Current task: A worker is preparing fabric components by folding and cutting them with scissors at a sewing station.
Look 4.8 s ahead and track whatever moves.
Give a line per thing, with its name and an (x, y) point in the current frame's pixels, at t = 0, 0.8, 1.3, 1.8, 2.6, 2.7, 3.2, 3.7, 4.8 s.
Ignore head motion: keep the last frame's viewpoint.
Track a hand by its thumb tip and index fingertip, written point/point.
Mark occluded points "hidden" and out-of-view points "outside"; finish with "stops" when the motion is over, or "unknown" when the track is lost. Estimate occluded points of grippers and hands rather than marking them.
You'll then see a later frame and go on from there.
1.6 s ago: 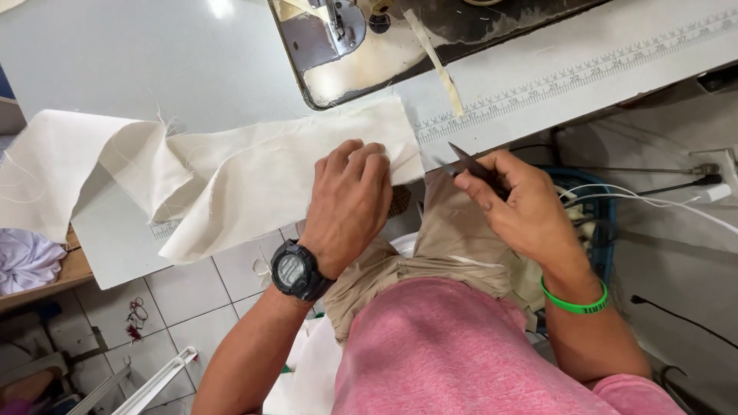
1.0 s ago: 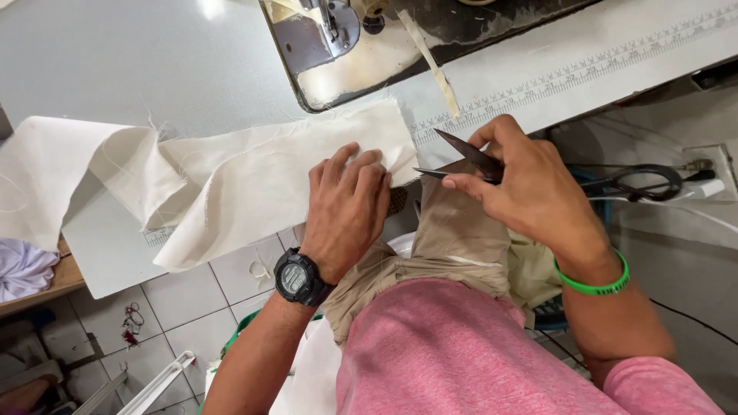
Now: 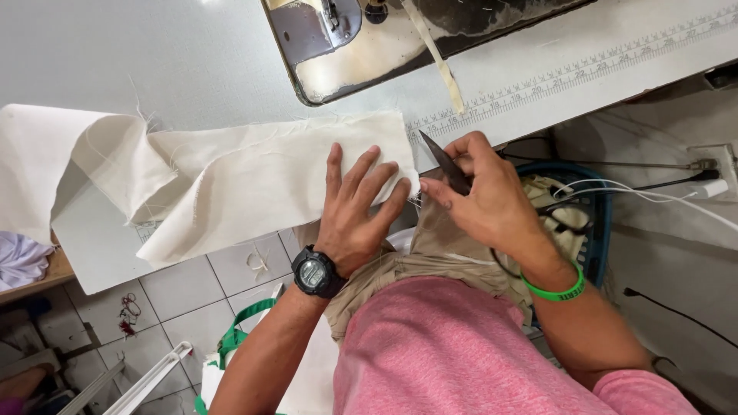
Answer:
black tailor's scissors: (484, 210) (469, 217) (483, 216) (487, 212) (472, 210) (472, 210) (478, 208) stops
long white fabric strip: (152, 171) (159, 166) (158, 167) (155, 165) (156, 156) (157, 154) (152, 153) (160, 145) (159, 142)
left hand: (395, 190)/(405, 184) (399, 192)/(411, 182) (412, 198)/(407, 185) (421, 197)/(408, 120) (391, 197)/(409, 175) (389, 198)/(411, 174) (382, 188)/(416, 154) (393, 193)/(421, 170) (400, 192)/(417, 181)
right hand: (425, 185)/(449, 159) (421, 186)/(447, 160) (429, 187)/(458, 156) (433, 183)/(463, 154) (423, 178)/(446, 151) (425, 174)/(450, 148) (427, 178)/(455, 149) (428, 177)/(453, 147) (432, 170)/(460, 141)

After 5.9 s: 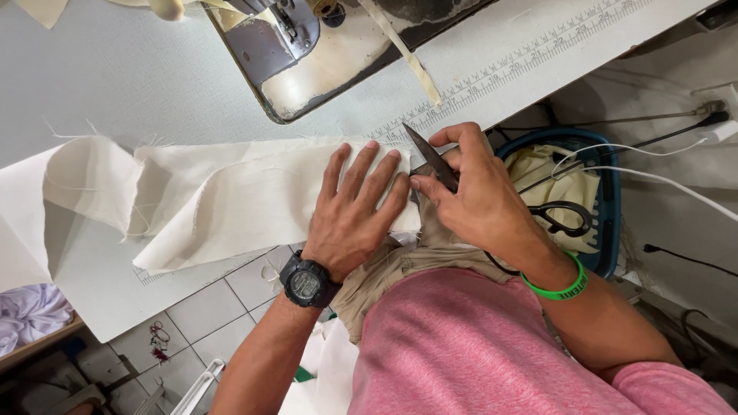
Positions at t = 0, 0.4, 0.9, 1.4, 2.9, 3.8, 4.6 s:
black tailor's scissors: (475, 201) (478, 198) (481, 198) (489, 201) (557, 130) (539, 11) (539, 11)
long white fabric strip: (138, 187) (138, 187) (136, 189) (134, 194) (143, 210) (136, 211) (130, 191)
shorter white fabric strip: (279, 203) (279, 204) (277, 205) (279, 208) (257, 202) (271, 158) (313, 137)
left hand: (401, 192)/(407, 179) (398, 195)/(404, 184) (397, 197)/(402, 186) (399, 194)/(405, 183) (404, 194)/(350, 108) (169, 223)/(138, 209) outside
right hand: (417, 178)/(436, 145) (419, 178)/(444, 146) (423, 177)/(450, 147) (430, 172)/(458, 137) (511, 93)/(505, 54) (326, 86)/(303, 49) (400, 67)/(399, 49)

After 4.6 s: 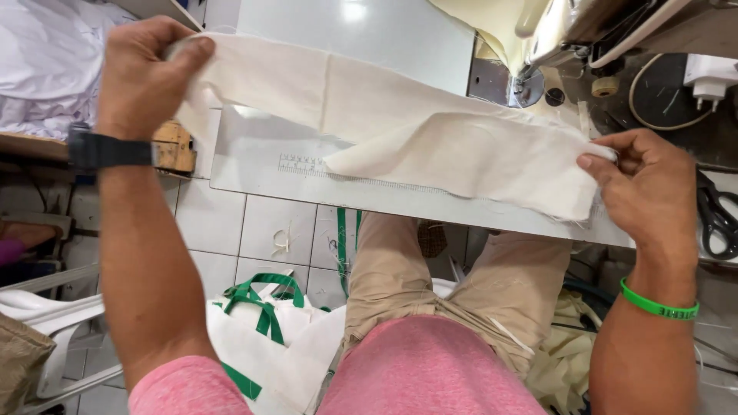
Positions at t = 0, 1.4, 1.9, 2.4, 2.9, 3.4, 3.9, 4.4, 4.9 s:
long white fabric strip: (363, 101) (381, 130) (447, 146) (447, 146) (447, 146) (447, 146) (447, 146) (456, 151) (464, 148)
shorter white fabric strip: (473, 159) hidden hidden (600, 97) (474, 131) (464, 138) (463, 144) (441, 141) (446, 138)
left hand: (211, 41)/(205, 56) (458, 174)/(459, 109) (638, 218)/(657, 95) (523, 172)/(532, 154) (421, 96)/(410, 95) (534, 149)/(537, 131) (538, 130)/(535, 120) (535, 128)/(533, 125) (542, 128)/(547, 122)

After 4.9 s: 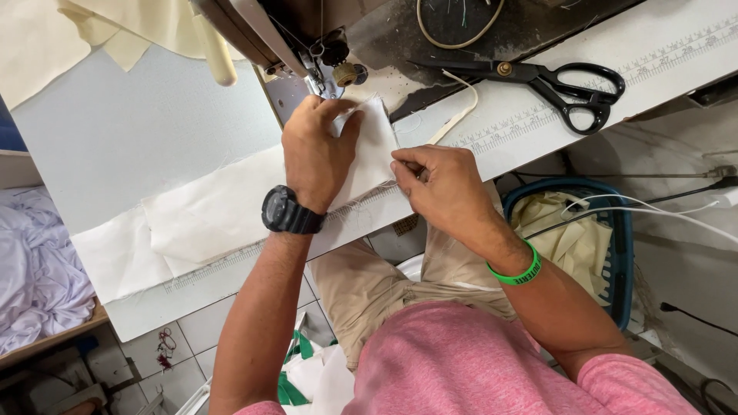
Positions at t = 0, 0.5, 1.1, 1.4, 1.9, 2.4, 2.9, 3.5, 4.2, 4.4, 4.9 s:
long white fabric strip: (236, 228) (188, 236) (174, 226) (174, 229) (177, 232) (172, 229) (168, 234) (174, 230) (155, 232) (154, 224) (141, 195)
shorter white fabric strip: (271, 184) (220, 195) (207, 185) (211, 188) (212, 188) (209, 184) (209, 186) (213, 184) (200, 189) (196, 181) (184, 157)
left hand: (356, 115)/(357, 107) (337, 133)/(314, 112) (331, 127)/(303, 101) (345, 137)/(305, 99) (342, 133)/(303, 96) (330, 158)/(329, 155) (321, 154)/(326, 149) (339, 163)/(339, 165) (331, 147)/(320, 129) (328, 140)/(318, 120) (311, 106)/(302, 81)
right hand: (398, 167)/(392, 159) (342, 162)/(347, 157) (427, 109)/(439, 90) unknown

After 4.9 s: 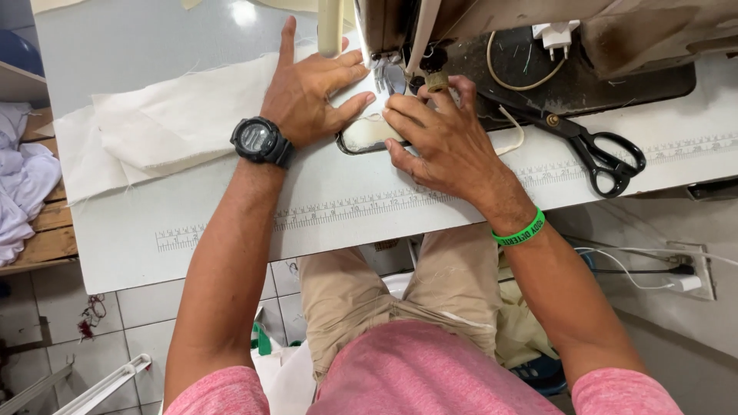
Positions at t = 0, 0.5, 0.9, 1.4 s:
long white fabric strip: (213, 129) (200, 108) (201, 86) (202, 92)
shorter white fabric strip: (233, 107) (222, 86) (222, 72) (222, 76)
left hand: (370, 96)/(367, 70) (364, 75)/(367, 56) (365, 77)/(364, 59) (362, 72)/(360, 54)
right hand: (387, 140)/(388, 112) (513, 115)/(548, 71) (654, 150)/(725, 43) (680, 92)/(650, 81)

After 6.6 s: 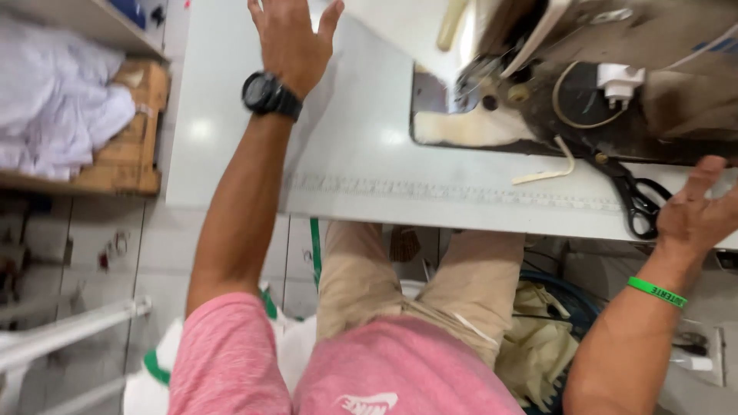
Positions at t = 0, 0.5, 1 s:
left hand: (339, 1)/outside outside (232, 391)/(209, 394)

